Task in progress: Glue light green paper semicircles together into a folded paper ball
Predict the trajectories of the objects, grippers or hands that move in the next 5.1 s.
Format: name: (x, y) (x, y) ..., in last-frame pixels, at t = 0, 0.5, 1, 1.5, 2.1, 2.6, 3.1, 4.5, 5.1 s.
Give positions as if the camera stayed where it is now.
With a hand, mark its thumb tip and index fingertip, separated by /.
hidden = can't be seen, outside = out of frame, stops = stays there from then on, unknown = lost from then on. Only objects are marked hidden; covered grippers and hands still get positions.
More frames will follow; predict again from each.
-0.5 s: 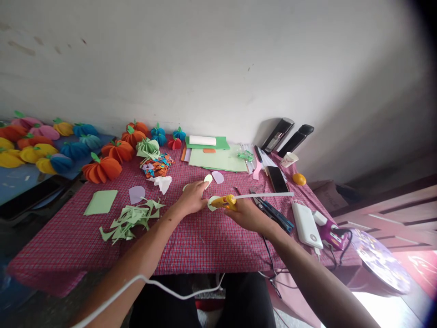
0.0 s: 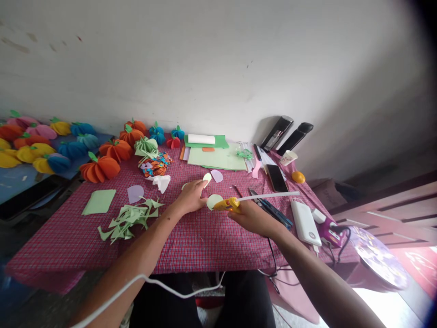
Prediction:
yellow hot glue gun: (229, 203) (237, 199) (246, 191) (254, 188) (257, 193) stops
light green paper semicircle: (207, 178) (207, 178) (207, 178) (208, 178) (217, 191) (216, 199) (215, 200) (213, 200) hidden
left hand: (206, 198)/(209, 183) (206, 197)/(210, 182) (206, 197)/(210, 184) (205, 196)/(211, 182) (212, 192)/(216, 190) (212, 198)/(215, 194) (212, 199)/(214, 196) (210, 201)/(213, 198) (209, 208)/(214, 213)
right hand: (231, 214)/(230, 216) (238, 209)/(233, 207) (243, 204)/(244, 206) (255, 194)/(258, 202) (223, 189)/(223, 195) (223, 195)/(222, 200) (223, 196)/(223, 200) (221, 197)/(223, 197) (222, 213)/(216, 200)

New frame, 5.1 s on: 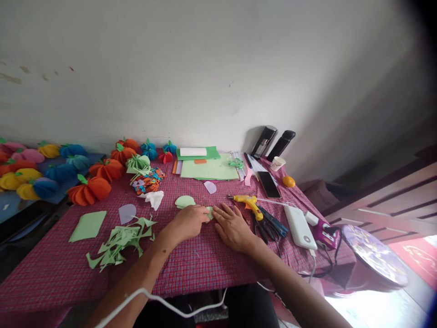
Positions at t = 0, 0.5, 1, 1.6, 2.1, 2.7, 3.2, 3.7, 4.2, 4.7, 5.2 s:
red pencil: (240, 212) (240, 212) (240, 212) (236, 206) (218, 209) (215, 206) (211, 214) (220, 208) (214, 211) (212, 214) (216, 218)
left hand: (203, 221)/(209, 225) (200, 222)/(210, 225) (199, 221)/(208, 225) (201, 220)/(208, 225) (202, 221)/(208, 226) (201, 222)/(208, 226) (201, 224)/(208, 226) (202, 218)/(208, 222) (207, 207)/(213, 209) (209, 204)/(212, 210) (208, 204)/(211, 209)
right hand: (216, 225)/(210, 212) (212, 231)/(209, 212) (211, 225)/(207, 211) (238, 217)/(235, 215) (226, 216)/(228, 219) (221, 215)/(222, 216) (214, 216)/(214, 218) (228, 214)/(228, 218) (219, 218)/(215, 216) (216, 223)/(211, 218) (213, 230)/(209, 226)

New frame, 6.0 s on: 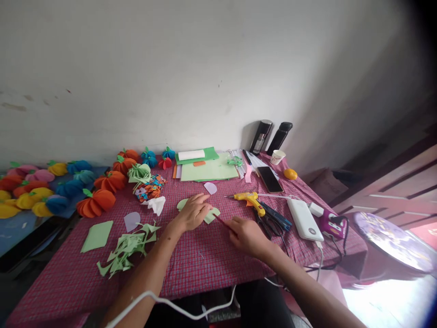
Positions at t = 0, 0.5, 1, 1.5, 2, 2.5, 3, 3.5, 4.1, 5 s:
light green paper semicircle: hidden hidden hidden hidden hidden hidden hidden (193, 206) (191, 204) (189, 193)
red pencil: (225, 224) (237, 220) (250, 216) stops
left hand: (207, 206)/(213, 208) (206, 218)/(206, 206) (206, 219)/(208, 211) (205, 208)/(206, 200) (185, 207)/(190, 201) (186, 207)/(192, 204) (189, 210)/(193, 205) (191, 210)/(193, 207) (188, 199)/(187, 203) (186, 197)/(186, 192)
right hand: (231, 230)/(226, 226) (221, 213)/(218, 212) (218, 210)/(217, 211) (216, 209)/(215, 208) (216, 209)/(214, 211) (216, 209)/(214, 213) (219, 210)/(212, 211) (217, 210)/(213, 212) (216, 210)/(214, 213) (250, 198)/(250, 199)

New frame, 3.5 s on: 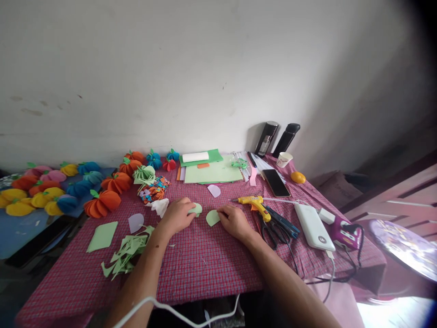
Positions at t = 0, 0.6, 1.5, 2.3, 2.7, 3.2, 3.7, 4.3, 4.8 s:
yellow hot glue gun: (255, 201) (255, 201) (250, 201) (248, 198) (246, 200) (247, 203) (232, 208) (230, 208) (237, 210)
light green paper semicircle: (197, 209) (195, 207) (193, 195) (189, 208) (185, 208) (180, 208) stops
left hand: (194, 213)/(197, 210) (191, 202)/(191, 205) (189, 199)/(190, 195) (182, 207)/(190, 207) (196, 208)/(201, 208) (212, 224)/(211, 219) stops
right hand: (220, 213)/(216, 216) (220, 213)/(218, 217) (255, 202)/(256, 203) (249, 210)/(253, 214) (243, 213)/(243, 210) (245, 216)/(242, 214) (234, 216)/(234, 218) (233, 217)/(234, 218) (240, 219)/(236, 218)

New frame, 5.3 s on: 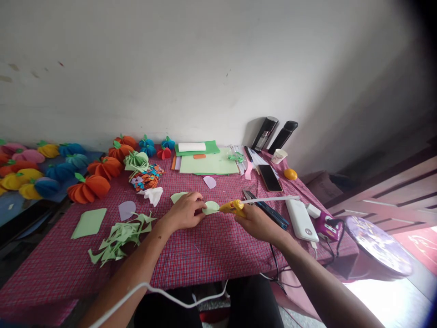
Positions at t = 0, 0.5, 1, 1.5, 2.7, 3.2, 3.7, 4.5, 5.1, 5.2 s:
yellow hot glue gun: (234, 206) (232, 205) (228, 208) (221, 209) (218, 202) (219, 201) (218, 205) (224, 204) (228, 204) (228, 203)
left hand: (204, 214)/(207, 208) (200, 212)/(207, 209) (196, 212)/(208, 208) (196, 210)/(207, 210) stops
right hand: (238, 216)/(230, 214) (235, 215)/(233, 215) (232, 217)/(227, 216) (226, 219)/(224, 221) (222, 211)/(221, 212) (224, 210)/(223, 210) (222, 215)/(221, 217) (228, 214)/(223, 212) (233, 212)/(226, 208) (233, 212)/(227, 208)

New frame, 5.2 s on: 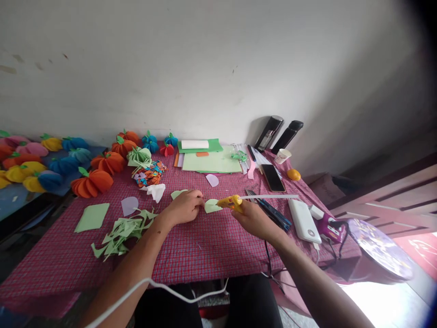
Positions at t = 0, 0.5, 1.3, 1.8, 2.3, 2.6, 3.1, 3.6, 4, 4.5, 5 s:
yellow hot glue gun: (232, 201) (236, 204) (238, 203) (266, 188) (259, 191) (264, 193) stops
light green layered paper semicircle: (212, 206) (212, 206) (212, 206) (212, 206) (212, 206) (212, 206) (212, 206) (212, 206) (212, 206) (212, 206) (238, 215)
light green paper semicircle: (175, 195) (175, 195) (175, 195) (175, 195) (175, 195) (184, 197) (188, 188) (228, 200) (241, 203) (239, 203) (243, 211)
left hand: (198, 206)/(205, 208) (198, 206)/(206, 208) (197, 206)/(206, 208) (197, 205)/(206, 208) (181, 185)/(187, 186) (182, 204)/(187, 188) (185, 188)/(187, 185) (219, 198)/(216, 200) (226, 199)/(222, 203) (229, 218)/(225, 192) (233, 223)/(234, 194)
right hand: (236, 211)/(230, 207) (241, 214)/(232, 209) (241, 213)/(237, 211) (264, 193)/(268, 201) (265, 192)/(267, 198) (232, 198)/(230, 203) (223, 195)/(220, 199) (237, 206)/(232, 205) (240, 201)/(236, 200) (238, 204)/(238, 209) (239, 206)/(243, 213)

